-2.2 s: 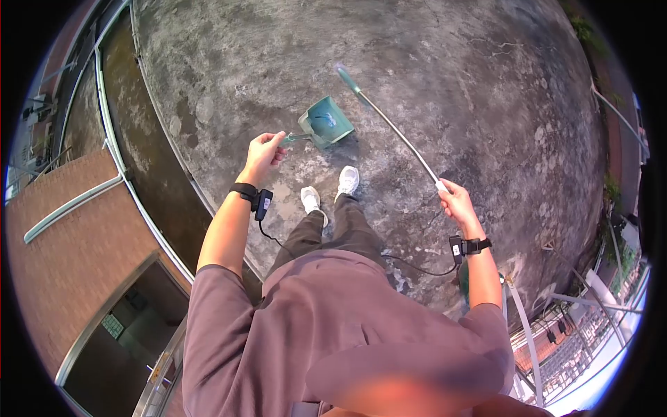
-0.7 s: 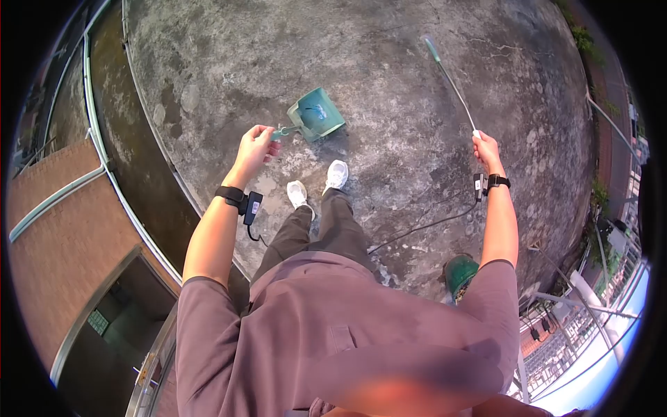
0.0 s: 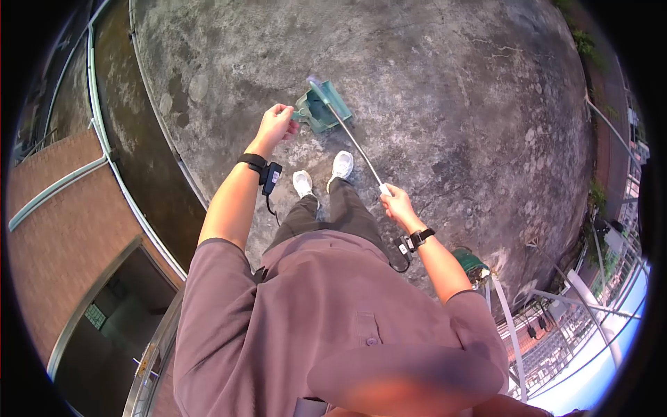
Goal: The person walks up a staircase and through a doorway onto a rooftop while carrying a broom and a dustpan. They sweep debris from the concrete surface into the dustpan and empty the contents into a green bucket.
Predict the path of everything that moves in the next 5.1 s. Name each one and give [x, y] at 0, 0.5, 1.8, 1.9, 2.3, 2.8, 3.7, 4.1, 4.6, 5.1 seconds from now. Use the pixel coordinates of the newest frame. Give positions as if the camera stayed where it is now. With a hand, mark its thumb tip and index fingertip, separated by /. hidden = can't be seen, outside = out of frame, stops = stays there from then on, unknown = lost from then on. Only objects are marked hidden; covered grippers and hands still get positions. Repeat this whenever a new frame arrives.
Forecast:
green long-handled dustpan: [321, 109] [321, 139] [381, 187] [380, 188] [383, 185] [379, 189] [380, 191] [375, 201] [386, 234] [429, 241]
green broom with metal handle: [345, 128] [416, 182] [399, 203] [419, 192] [494, 147] [409, 189] [471, 141] [386, 202] [463, 222] [497, 190]
left hand: [293, 106]/[294, 112] [304, 150]/[306, 145] [339, 199]/[342, 195] [339, 201]/[342, 197] [343, 205]/[345, 202] [340, 202]/[344, 199] [342, 206]/[344, 202] [340, 203]/[343, 199] [367, 251]/[367, 244] [406, 260]/[404, 253]
right hand: [382, 195]/[380, 186] [425, 256]/[427, 246] [443, 251]/[439, 240] [463, 247]/[460, 235] [489, 179]/[488, 178] [419, 245]/[424, 229] [465, 174]/[464, 174] [409, 249]/[410, 242] [466, 269]/[464, 264] [488, 217]/[486, 217]

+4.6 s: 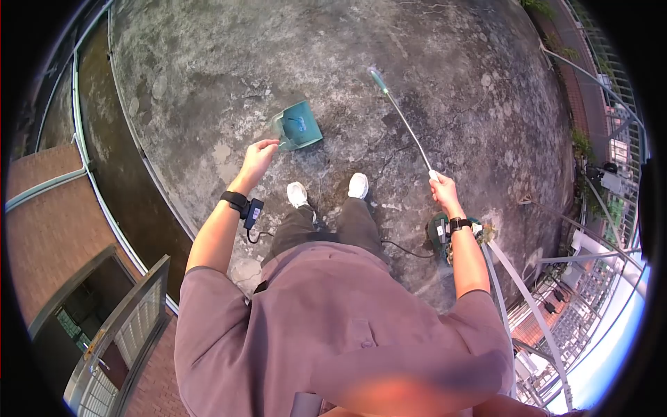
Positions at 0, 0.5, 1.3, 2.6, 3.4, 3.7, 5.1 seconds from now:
green long-handled dustpan: [297, 126] [362, 140] [361, 154] [352, 156] [353, 168] [377, 182] [407, 208]
green broom with metal handle: [403, 119] [448, 104] [425, 137] [439, 112] [384, 188] [459, 166] [481, 153]
left hand: [276, 147]/[280, 146] [334, 162]/[334, 160] [335, 164]/[336, 162] [341, 168]/[342, 167] [338, 174]/[342, 170] [359, 203]/[361, 196] [383, 229]/[384, 223]
right hand: [431, 180]/[428, 175] [450, 138]/[449, 140] [465, 195]/[461, 189] [452, 152]/[451, 149] [431, 246]/[427, 237] [473, 211]/[470, 206] [483, 188]/[482, 185]

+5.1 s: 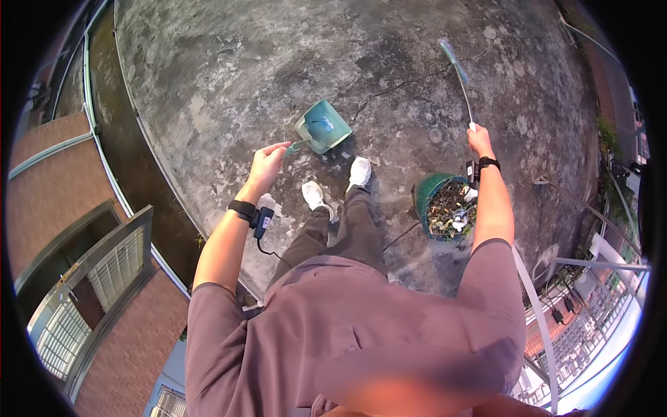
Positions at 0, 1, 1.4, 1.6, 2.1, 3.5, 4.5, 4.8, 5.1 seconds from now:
green long-handled dustpan: [322, 127] [315, 151] [316, 147] [305, 155] [311, 178] [356, 216] [330, 233] [322, 237] [307, 240]
green broom with metal handle: [462, 83] [440, 122] [450, 114] [389, 143] [396, 173] [474, 169] [440, 189] [430, 196] [342, 242]
left hand: [284, 150]/[291, 145] [283, 169]/[291, 164] [278, 166]/[286, 162] [280, 167]/[287, 163] [284, 191]/[292, 183] [323, 233]/[328, 226] [297, 249]/[303, 242] [293, 250]/[299, 244] [290, 248]/[296, 242]
right hand: [468, 129]/[467, 126] [463, 187]/[461, 181] [443, 159]/[442, 161] [394, 211]/[398, 202] [432, 245]/[430, 238] [469, 212]/[466, 210] [440, 239]/[438, 232] [415, 233]/[414, 231] [362, 295]/[362, 286]

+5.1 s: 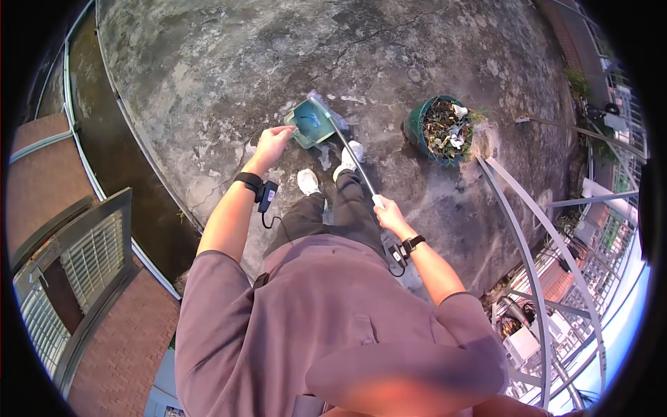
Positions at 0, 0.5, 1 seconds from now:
green long-handled dustpan: [310, 122] [288, 141] [281, 146]
green broom with metal handle: [345, 144] [391, 96] [324, 160]
left hand: [290, 131]/[295, 131] [258, 151]/[265, 147] [254, 162]/[261, 157]
right hand: [377, 206]/[375, 198] [416, 145]/[414, 145] [369, 218]/[367, 207]

